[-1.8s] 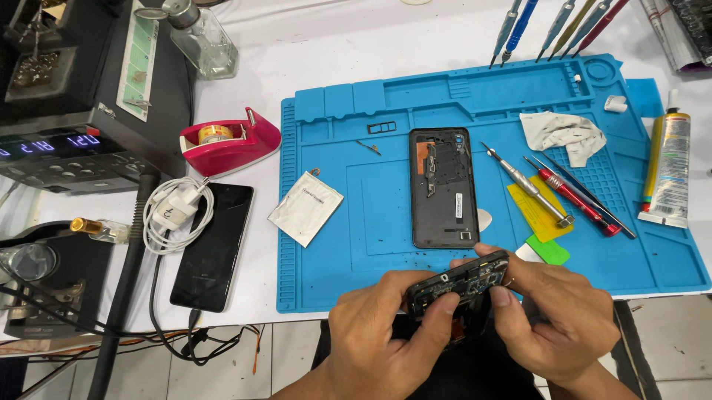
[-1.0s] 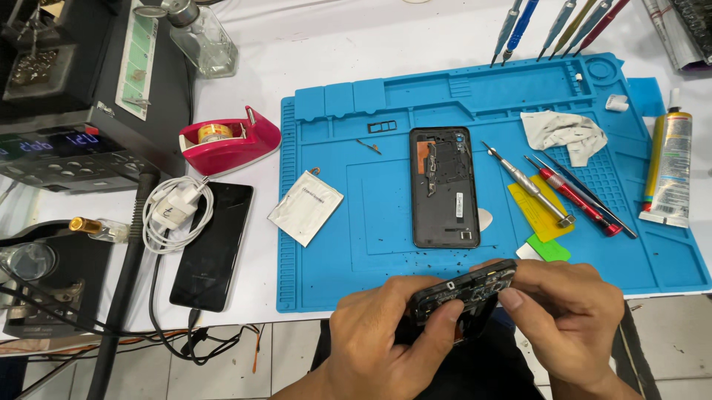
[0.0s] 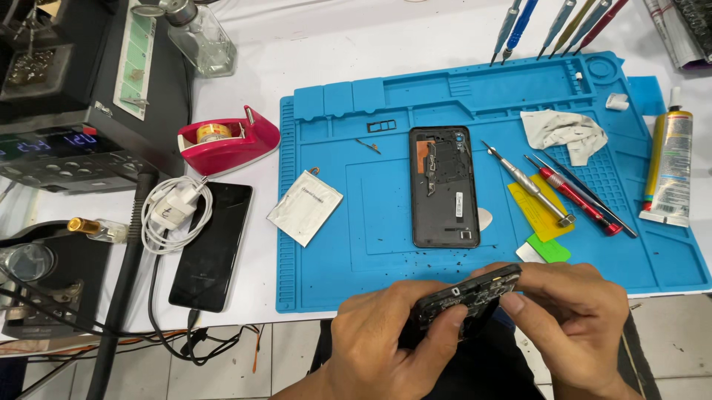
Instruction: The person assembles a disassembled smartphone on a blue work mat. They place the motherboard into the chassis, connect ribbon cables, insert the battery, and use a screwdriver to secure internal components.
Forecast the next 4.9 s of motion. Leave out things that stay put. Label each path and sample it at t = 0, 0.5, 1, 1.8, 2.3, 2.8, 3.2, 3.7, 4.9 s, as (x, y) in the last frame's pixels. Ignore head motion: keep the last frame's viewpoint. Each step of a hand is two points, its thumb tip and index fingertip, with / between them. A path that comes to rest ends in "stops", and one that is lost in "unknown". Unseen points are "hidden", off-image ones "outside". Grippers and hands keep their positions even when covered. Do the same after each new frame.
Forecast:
opened smartphone chassis with motherboard: (467, 304) (467, 304) (445, 315) (441, 301) (444, 312) (445, 313) (447, 311) (455, 309) (465, 318)
left hand: (455, 305)/(447, 290) (454, 305)/(444, 290) (428, 274)/(416, 279) (427, 266)/(418, 269) (433, 275)/(423, 274) (432, 285)/(420, 281) (434, 289)/(424, 282) (446, 308)/(433, 291) (452, 325)/(446, 302)
right hand: (501, 290)/(483, 275) (501, 292)/(494, 276) (497, 300)/(480, 262) (480, 283)/(477, 251) (491, 271)/(480, 279) (491, 291)/(499, 271) (493, 284)/(497, 272) (493, 289)/(507, 241) (501, 299)/(493, 285)

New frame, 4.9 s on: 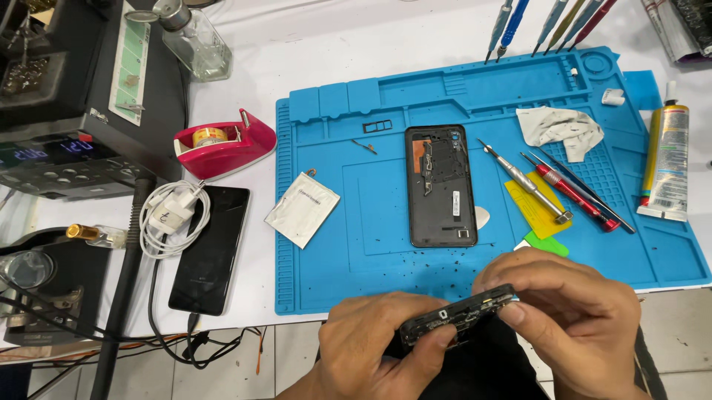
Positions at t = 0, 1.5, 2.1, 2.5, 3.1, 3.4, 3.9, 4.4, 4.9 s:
opened smartphone chassis with motherboard: (461, 318) (446, 326) (464, 268) (465, 271) (482, 228) (479, 234) (480, 257) (485, 272) (463, 294)
left hand: (446, 325)/(441, 302) (433, 294)/(425, 286) (445, 256)/(448, 221) (458, 255)/(460, 239) (476, 370)/(472, 393) (471, 380)/(472, 395) (484, 387)/(501, 390) (413, 304)/(418, 269) (435, 256)/(438, 266)
right hand: (497, 298)/(490, 285) (501, 290)/(486, 269) (499, 215)/(504, 211) (490, 219)/(496, 226) (533, 186)/(531, 196) (528, 191)/(524, 194) (528, 208)/(518, 205) (544, 228)/(532, 215) (506, 243)/(497, 233)

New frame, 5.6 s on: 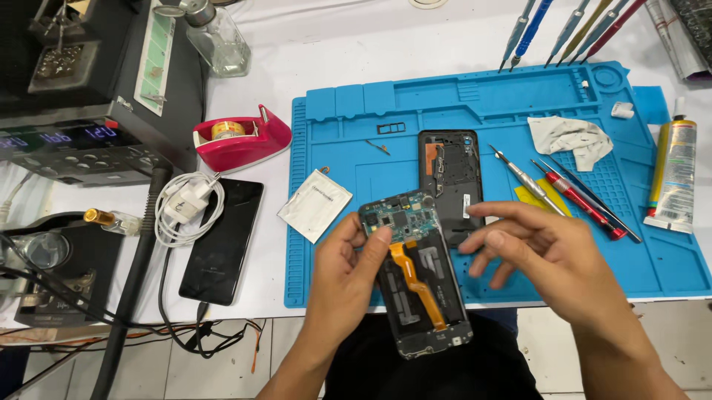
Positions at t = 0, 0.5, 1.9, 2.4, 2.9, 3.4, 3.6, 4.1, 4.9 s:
opened smartphone chassis with motherboard: (415, 274) (491, 264) (469, 234) (475, 233) (480, 228) stops
silver Samsung battery: (315, 206) (319, 201) (401, 201) (343, 220) (354, 216) (411, 219) (422, 219) (423, 209) (459, 249)
left hand: (388, 231)/(392, 234) (341, 225)/(314, 193) (391, 209)/(395, 190) (357, 213)/(397, 197) (364, 224)/(359, 193) (408, 222)/(407, 219) (419, 222)/(413, 216) (419, 219)/(409, 211) (445, 238)/(448, 224)
right hand: (489, 235)/(467, 214) (536, 206)/(522, 216) (523, 192)/(513, 200) (531, 192)/(522, 199) (538, 188)/(534, 191) (536, 193)/(528, 194) (533, 199)/(529, 195) stops

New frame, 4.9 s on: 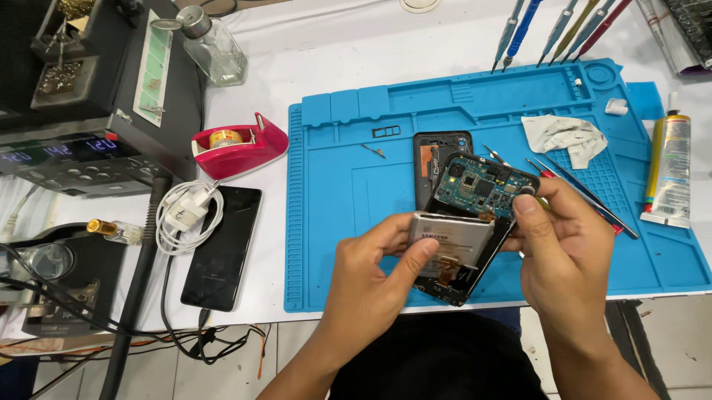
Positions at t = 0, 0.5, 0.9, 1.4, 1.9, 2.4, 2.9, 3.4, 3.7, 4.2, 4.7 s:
opened smartphone chassis with motherboard: (469, 226) (467, 229) (468, 227) (476, 227) (482, 228) (495, 231) (499, 243) (499, 247) (488, 250) (464, 239) (454, 216)
silver Samsung battery: (447, 251) (452, 255) (457, 251) (464, 248) (470, 247) (482, 252) (484, 265) (487, 269) (480, 271) (462, 258) (453, 234)
left hand: (435, 241)/(439, 226) (441, 247)/(440, 237) (450, 249)/(425, 227) (442, 243)/(437, 219) (443, 246)/(435, 212) (439, 256)/(447, 220) (450, 248)/(462, 243) (455, 261)/(470, 236) (454, 260)/(456, 275) (447, 263)/(451, 244) (440, 262)/(440, 231)
right hand: (524, 200)/(516, 196) (516, 200)/(503, 195) (517, 197)/(508, 196) (528, 194)/(519, 192) (535, 197)/(529, 194) (547, 205)/(555, 199) (557, 211)/(557, 203) (555, 211)/(562, 200) (539, 206)/(537, 202) (564, 203)/(512, 191) (482, 238)/(481, 241)

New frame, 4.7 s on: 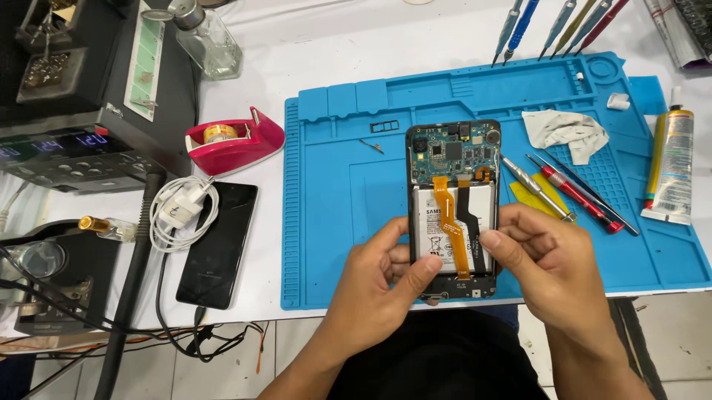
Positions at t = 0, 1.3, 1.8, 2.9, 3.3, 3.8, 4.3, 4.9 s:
opened smartphone chassis with motherboard: (454, 211) (453, 258) (449, 263) (450, 270) (455, 273) (462, 276) (469, 288) (451, 290)
silver Samsung battery: (453, 230) (451, 277) (449, 283) (451, 292) (454, 300) (456, 307) (453, 310) (449, 313)
left hand: (440, 259)/(440, 227) (410, 247)/(435, 230) (433, 243)/(433, 217) (438, 253)/(436, 244) (443, 264)/(436, 262) (450, 276)/(437, 280) (456, 296)/(450, 282) (443, 274)/(433, 275)
right hand: (483, 234)/(482, 237) (481, 250)/(489, 267) (474, 258)/(497, 281) (461, 261)/(460, 231) (456, 265)/(453, 237) (463, 275)/(461, 249) (472, 295)/(471, 282) (457, 283)/(449, 243)

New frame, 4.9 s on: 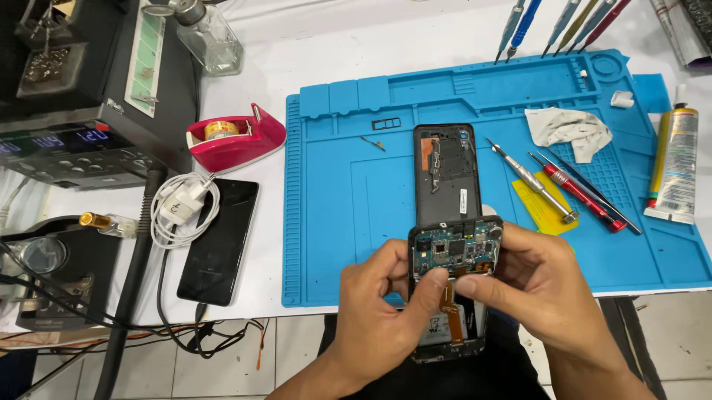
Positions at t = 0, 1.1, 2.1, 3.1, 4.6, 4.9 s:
opened smartphone chassis with motherboard: (452, 289) (352, 256) (323, 250) (392, 268) (423, 259) (426, 259)
silver Samsung battery: (449, 312) (358, 269) (327, 262) (394, 282) (415, 272) (418, 272)
small thin metal strip with orange flex: (373, 142) (373, 142) (360, 145) hidden (388, 219) (393, 218)
left hand: (444, 273)/(433, 274) (335, 219)/(337, 203) (312, 225)/(285, 182) (392, 237)/(394, 242) (393, 225)/(389, 226) (399, 227)/(393, 235)
right hand: (457, 282)/(450, 242) (518, 191)/(520, 173) (386, 144)/(391, 151) (432, 150)/(423, 149) (420, 216)/(411, 213) (424, 216)/(415, 211)

